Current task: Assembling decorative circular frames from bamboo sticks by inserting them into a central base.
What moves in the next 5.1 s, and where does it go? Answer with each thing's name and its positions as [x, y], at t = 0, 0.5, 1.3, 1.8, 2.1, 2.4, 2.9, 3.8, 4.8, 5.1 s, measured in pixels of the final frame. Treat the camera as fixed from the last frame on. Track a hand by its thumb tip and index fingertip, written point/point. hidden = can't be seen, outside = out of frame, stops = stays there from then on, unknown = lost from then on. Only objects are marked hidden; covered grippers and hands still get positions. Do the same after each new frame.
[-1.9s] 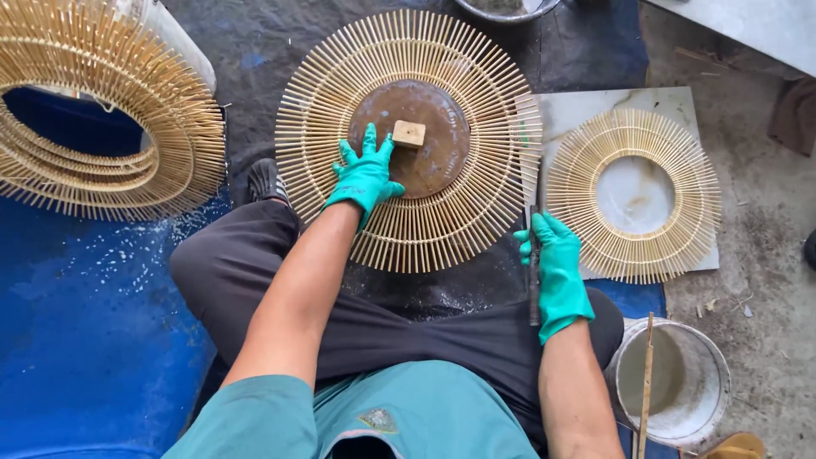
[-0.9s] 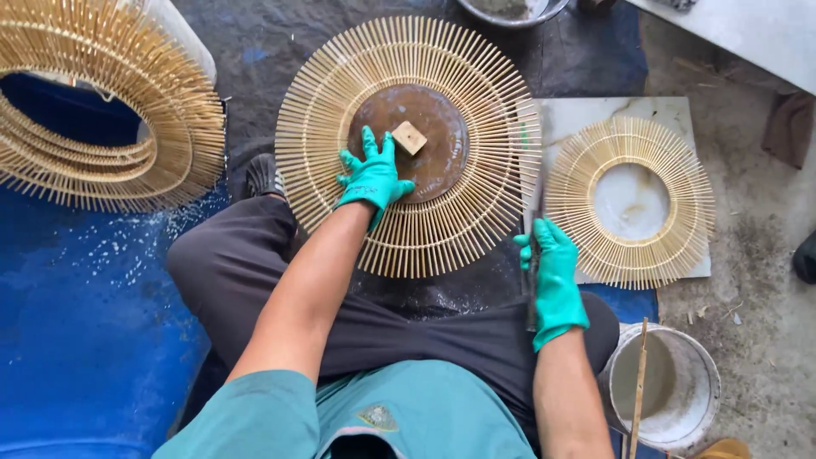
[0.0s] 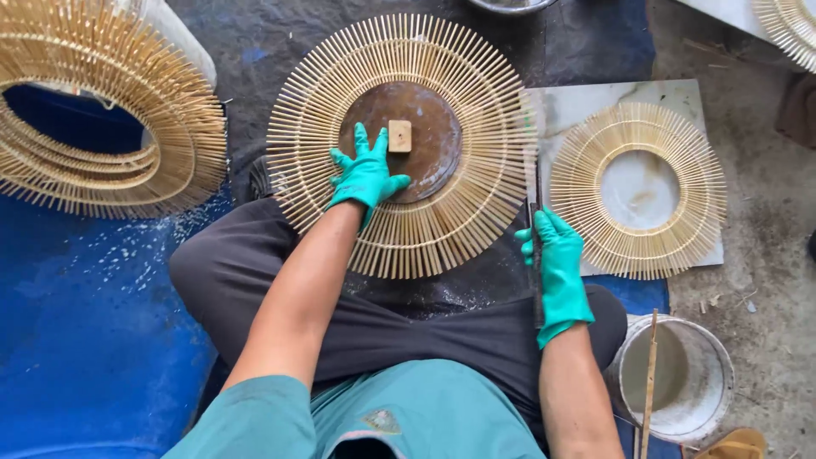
bamboo spoke ring frame: [400, 144] [398, 145] [393, 144] [393, 138] [391, 141] [391, 137] [389, 139] [392, 135] [409, 108] [428, 100]
long dark metal knife: [535, 242] [536, 236] [536, 228] [529, 228] [533, 230] [534, 236] [531, 219] [526, 227] [442, 102] [525, 53]
round brown turntable with wooden center block: [400, 140] [396, 140] [392, 137] [390, 131] [388, 133] [388, 131] [386, 132] [391, 129] stops
left hand: [410, 185]/[385, 128] [391, 186]/[383, 125] [395, 180]/[375, 119] [396, 172]/[366, 118] [401, 173]/[362, 118] [395, 174]/[362, 113] [385, 173]/[366, 114] [402, 177]/[371, 127] [307, 180]/[312, 173] [308, 178]/[319, 168]
right hand: [535, 214]/[529, 210] [546, 209]/[542, 203] [536, 206]/[536, 197] [528, 206]/[523, 200] [530, 207]/[525, 200] [531, 217]/[527, 209] [531, 194]/[526, 189] [523, 205]/[516, 201] [412, 111]/[422, 100] [474, 75]/[493, 53]

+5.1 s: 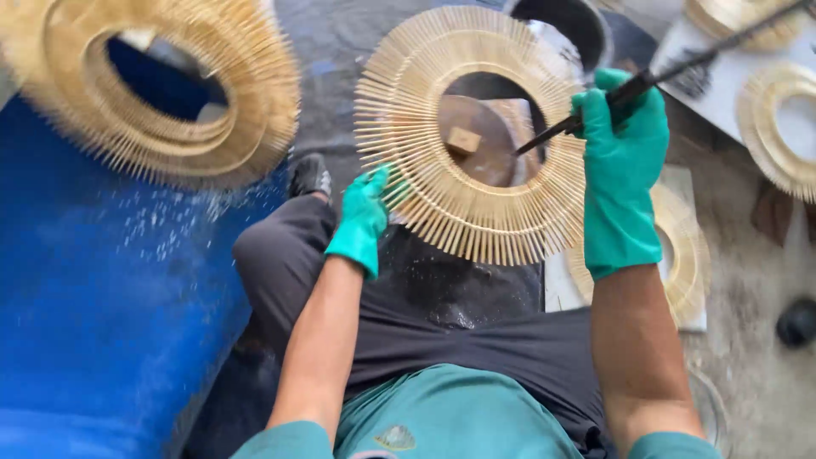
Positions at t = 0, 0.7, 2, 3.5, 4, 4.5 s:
bamboo spoke ring frame: [482, 133] [572, 202] [652, 248] stops
bamboo spoke ring frame: [159, 66] [159, 66] [157, 79] [167, 93] [105, 139] [137, 258]
long dark metal knife: [644, 83] [738, 212] hidden hidden hidden hidden
left hand: [382, 170]/[392, 164] [546, 185]/[550, 188] [229, 69]/[181, 93] [219, 82]/[213, 97] [76, 134]/[71, 147] [12, 178]/[29, 189]
right hand: [595, 94]/[614, 80] [716, 230]/[696, 220] unknown

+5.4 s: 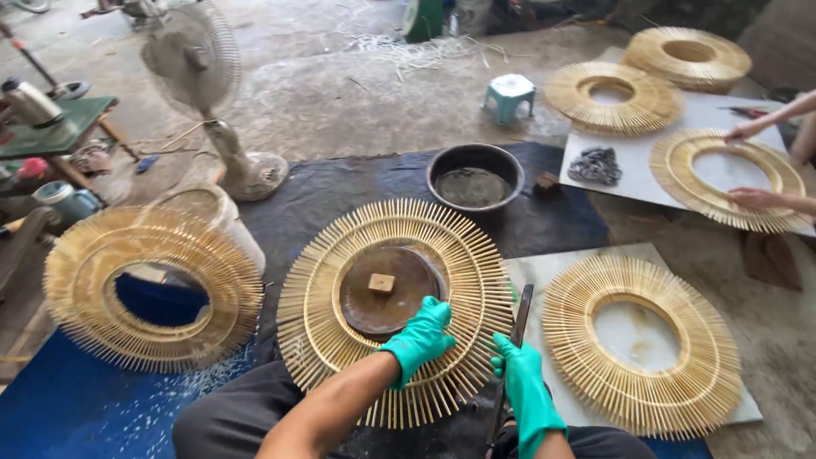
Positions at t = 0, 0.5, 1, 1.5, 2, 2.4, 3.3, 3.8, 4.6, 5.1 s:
bamboo spoke ring frame: [395, 303] [407, 308] [406, 307] [402, 303] [396, 285] [387, 283] [396, 274] [383, 276] [393, 284] [392, 285]
long dark metal knife: [514, 351] [523, 342] [524, 336] [509, 339] [480, 300] [465, 288] outside outside [636, 427] [562, 365]
left hand: [452, 340]/[447, 320] [453, 319]/[447, 324] [459, 324]/[451, 328] [440, 323]/[430, 317] [303, 307]/[301, 308] [299, 308]/[295, 306] [385, 345]/[376, 316] [381, 343]/[374, 318] [290, 300]/[292, 308] [369, 265]/[354, 258]
right hand: [496, 336]/[496, 338] [509, 346]/[507, 349] [510, 342]/[510, 346] [510, 339]/[511, 345] [496, 314]/[499, 318] [483, 304]/[487, 309] outside outside [499, 279]/[504, 286] [490, 306]/[505, 318]

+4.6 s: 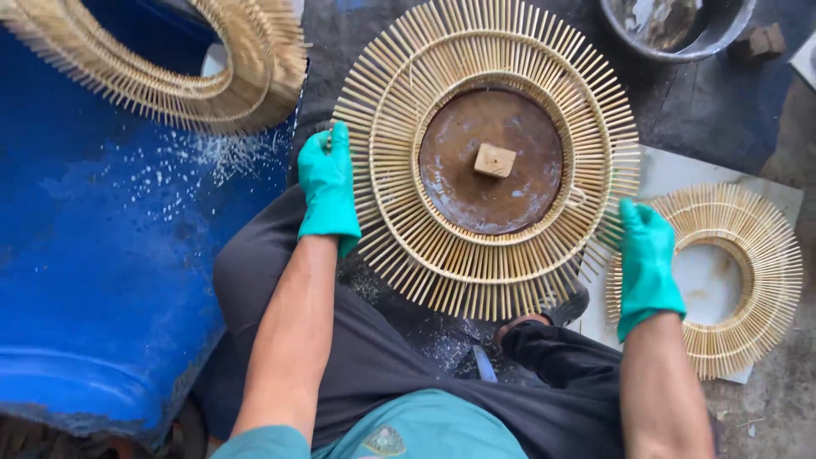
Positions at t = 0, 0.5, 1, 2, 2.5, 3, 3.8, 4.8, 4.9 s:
bamboo spoke ring frame: [492, 158] [503, 179] [499, 183] [498, 196] [503, 190] [500, 189] [492, 171] [496, 172] [487, 183]
left hand: [340, 130]/[339, 138] [482, 133]/[463, 110] [513, 107]/[490, 90] [520, 106]/[503, 88] [399, 92]/[375, 81] [356, 125]/[365, 136] [353, 122]/[338, 121] [488, 105]/[465, 89] [487, 104]/[462, 89]
right hand: [634, 209]/[628, 214] [619, 260]/[623, 277] [523, 110]/[543, 115] [530, 112]/[554, 124] [623, 270]/[601, 277] [618, 269]/[595, 273] [574, 290]/[560, 289] [540, 101]/[570, 107] [512, 105]/[545, 109]

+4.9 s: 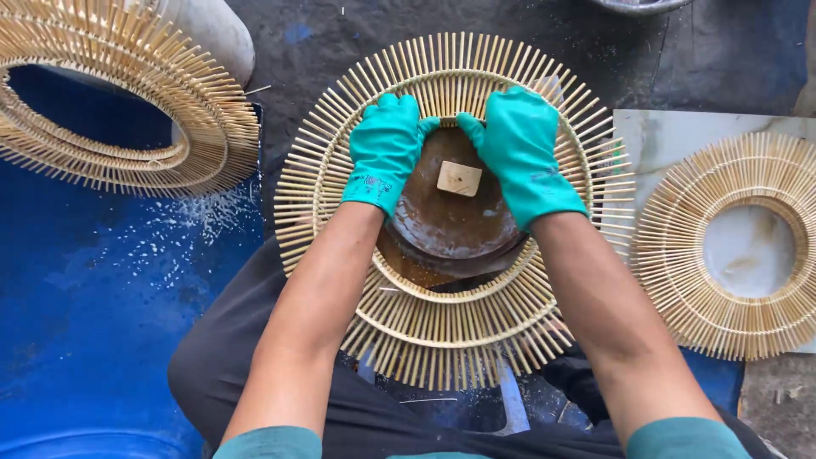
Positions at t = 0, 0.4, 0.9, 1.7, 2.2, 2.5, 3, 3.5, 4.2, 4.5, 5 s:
bamboo spoke ring frame: [455, 207] [460, 203] [471, 211] [482, 212] [475, 213] [480, 211] [482, 211] [482, 223] [463, 187] [462, 188] [470, 205]
left hand: [437, 121]/[407, 111] [448, 114]/[418, 110] [431, 118]/[405, 122] [327, 220]/[311, 241] [471, 135]/[440, 124] [470, 133]/[437, 129] [470, 127]/[439, 127] [399, 147]/[395, 135] [299, 185]/[315, 185] [311, 194]/[319, 196] [407, 283]/[364, 234]
right hand: [463, 118]/[501, 115] [466, 117]/[500, 121] [534, 112]/[564, 97] [656, 211]/[651, 221] [528, 136]/[564, 142] [498, 128]/[536, 142] [497, 128]/[532, 138] [656, 193]/[658, 201] [635, 219]/[623, 218] [627, 232]/[632, 226] [601, 271]/[639, 265]

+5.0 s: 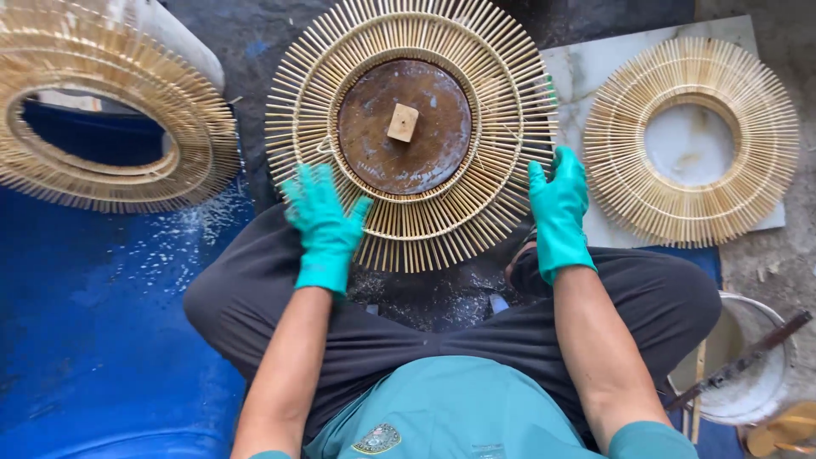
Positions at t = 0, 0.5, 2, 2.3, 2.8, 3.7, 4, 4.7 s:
bamboo spoke ring frame: [407, 128] [427, 137] [410, 136] [411, 135] [404, 125] [397, 113] [403, 101] [418, 106]
round brown turntable with wooden center block: [404, 125] [404, 125] [404, 125] [404, 125] [404, 125] [397, 113] [401, 98] [418, 104]
left hand: [371, 206]/[326, 168] [414, 265]/[426, 233] [288, 180]/[292, 180] [286, 172]/[285, 169] [373, 182]/[343, 105] [358, 173]/[337, 99] [394, 177]/[346, 111] [414, 180]/[367, 114]
right hand: [531, 163]/[561, 151] [546, 156]/[540, 150] [542, 132]/[557, 137] [539, 128]/[558, 131] [465, 149]/[472, 96] [462, 166]/[469, 101] [466, 137]/[471, 77] [485, 129]/[493, 77]

